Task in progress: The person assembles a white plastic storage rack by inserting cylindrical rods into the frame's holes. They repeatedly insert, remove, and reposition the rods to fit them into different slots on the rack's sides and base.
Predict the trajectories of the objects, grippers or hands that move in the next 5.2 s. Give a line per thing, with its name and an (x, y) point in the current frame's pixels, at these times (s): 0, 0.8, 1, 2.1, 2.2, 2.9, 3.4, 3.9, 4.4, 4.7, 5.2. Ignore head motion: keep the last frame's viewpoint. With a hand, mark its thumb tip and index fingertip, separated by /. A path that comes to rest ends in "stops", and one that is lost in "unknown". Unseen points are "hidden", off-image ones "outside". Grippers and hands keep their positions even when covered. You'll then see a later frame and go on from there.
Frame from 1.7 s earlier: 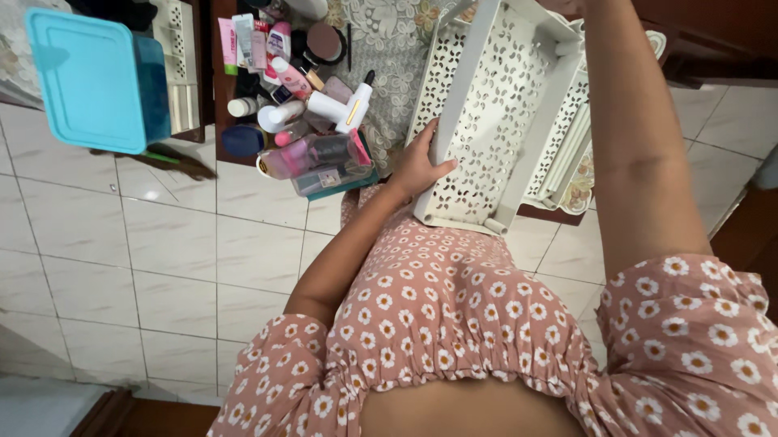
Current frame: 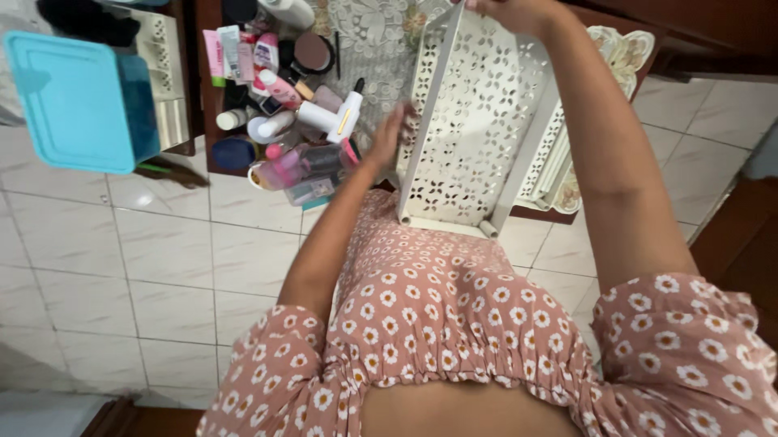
white perforated plastic rack: (474, 119) (466, 128) (467, 132) (466, 137) (466, 137) (472, 143) (486, 147) (490, 144) (494, 139) (483, 135) (455, 128)
left hand: (408, 112)/(414, 100) (453, 26)/(457, 11) (451, 30)/(456, 14) (427, 15)/(436, 0) outside (538, 61)/(554, 52) (546, 60)/(561, 57) (538, 53)/(563, 47) (548, 50)/(566, 47) (549, 35)/(539, 36) (517, 7)/(495, 21)

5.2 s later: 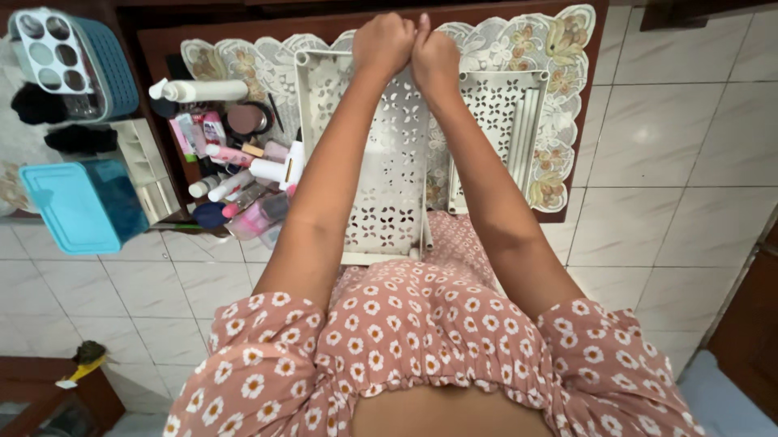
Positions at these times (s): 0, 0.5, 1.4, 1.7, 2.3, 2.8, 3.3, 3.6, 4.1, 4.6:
white perforated plastic rack: (371, 155) (372, 159) (374, 188) (388, 200) (393, 205) (394, 204) (391, 205) (389, 203) (393, 194) (391, 195)
left hand: (408, 18)/(398, 36) (406, 22)/(403, 27) (404, 255)/(401, 240) (430, 267)/(433, 245) (432, 243)/(448, 228) (437, 243)/(448, 228) (438, 241)/(444, 229) (436, 238)/(436, 224) (440, 235)/(443, 219) (331, 237)/(312, 216)
right hand: (422, 15)/(421, 51) (420, 18)/(419, 35) (462, 208)/(450, 200) (456, 225)/(447, 212) (444, 228)/(443, 212) (439, 226)/(435, 217) (441, 223)/(436, 213) (434, 218)/(432, 214) (441, 215)/(438, 216) (432, 215)/(459, 188)

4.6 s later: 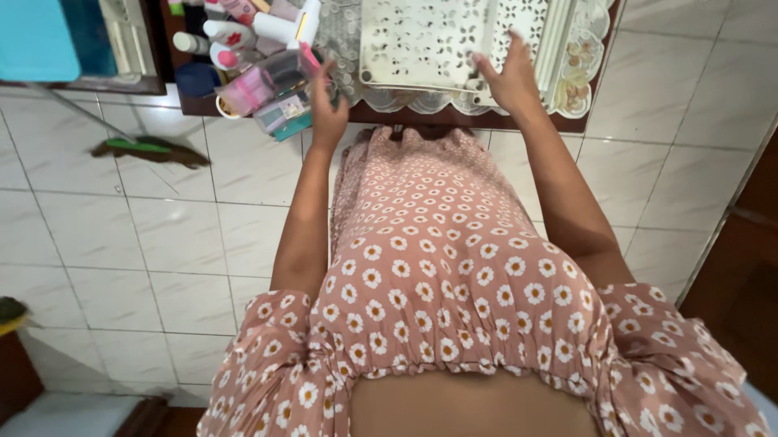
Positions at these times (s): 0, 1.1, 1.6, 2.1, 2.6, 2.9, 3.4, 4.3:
white perforated plastic rack: (425, 36) (437, 32) (447, 42) (445, 45) (452, 47) (441, 51) (431, 48) (424, 74)
left hand: (345, 94)/(328, 60) (388, 77)/(387, 57) (396, 82)/(395, 64) (398, 88)/(397, 67) (399, 84)/(402, 71) (397, 92)/(399, 86) (367, 58)/(372, 51) (362, 64)/(368, 66)
right hand: (472, 58)/(502, 32) (392, 77)/(378, 58) (400, 84)/(384, 63) (402, 92)/(386, 70) (368, 61)/(365, 44) (353, 59)/(358, 59) (435, 36)/(439, 11) (479, 82)/(464, 92)

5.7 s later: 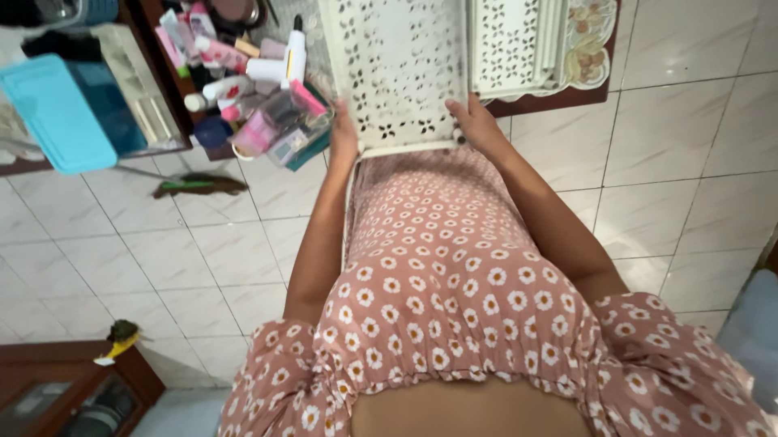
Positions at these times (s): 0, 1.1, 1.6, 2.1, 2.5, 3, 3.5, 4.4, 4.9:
white perforated plastic rack: (401, 68) outside outside outside outside outside outside outside outside
left hand: (340, 102)/(347, 100) outside outside unknown
right hand: (455, 98)/(456, 91) outside outside outside outside outside outside outside outside

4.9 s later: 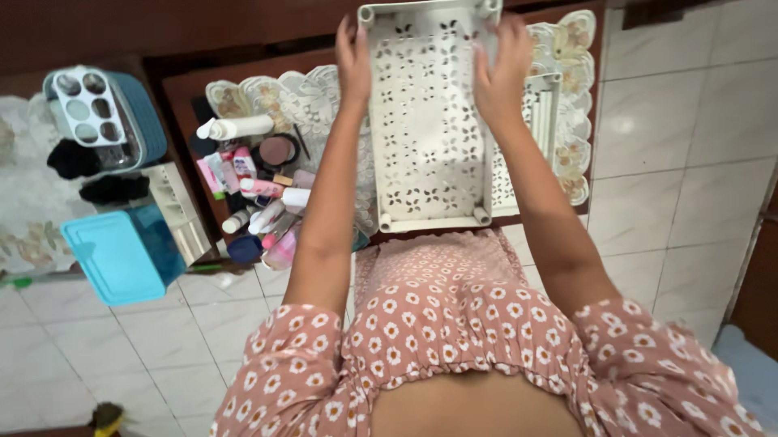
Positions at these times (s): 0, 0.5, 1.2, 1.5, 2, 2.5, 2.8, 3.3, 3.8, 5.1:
white perforated plastic rack: (430, 119) (426, 123) (424, 158) (428, 160) (440, 156) stops
white plastic rod: hidden hidden hidden hidden hidden (586, 157) (592, 153) (570, 127) (618, 124) (498, 302)
left hand: (359, 36)/(349, 19) (363, 128)/(374, 124) (364, 172)/(370, 166) (365, 170)/(374, 166) (419, 182)/(401, 161) (541, 200)/(545, 182) (540, 187)/(539, 171) (549, 203)/(549, 190) (554, 189)/(551, 168) (377, 247)/(366, 231)
right hand: (477, 51)/(489, 31) (484, 144)/(486, 127) (484, 181)/(487, 161) (487, 181)/(490, 161) (505, 189)/(497, 178) (518, 202)/(526, 189) (519, 199)/(530, 183) (506, 190)/(515, 185) (521, 187)/(520, 178) (567, 184)/(570, 172)

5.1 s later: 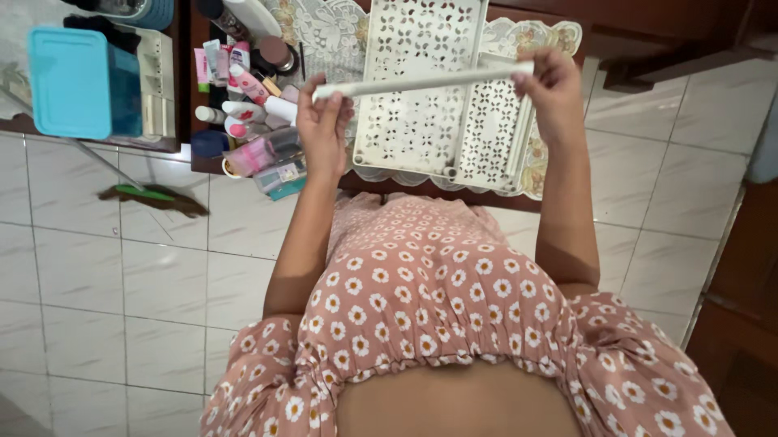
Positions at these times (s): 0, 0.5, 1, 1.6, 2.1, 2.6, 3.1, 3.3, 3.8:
white perforated plastic rack: (419, 83) (419, 83) (419, 83) (398, 134) (387, 128) (382, 124) (388, 128) (382, 126) (375, 123)
white plastic rod: (425, 81) (372, 87) (351, 101) (303, 98) (268, 102) (199, 76) (269, 112) (256, 97) (248, 92)
left hand: (334, 94)/(329, 80) (337, 131)/(346, 128) (348, 143)/(351, 131) (358, 166)/(354, 127) (354, 164)/(342, 124) (345, 161)/(347, 146) (368, 155)/(365, 161) (365, 159)/(369, 147) (352, 167)/(351, 156)
right hand: (513, 76)/(517, 61) (425, 64)/(435, 50) (410, 85)/(410, 118) (356, 109)/(363, 137) (325, 129)/(344, 153) (304, 149)/(322, 146) (302, 123)/(327, 150) (299, 141)/(322, 147) (321, 120)/(333, 155)

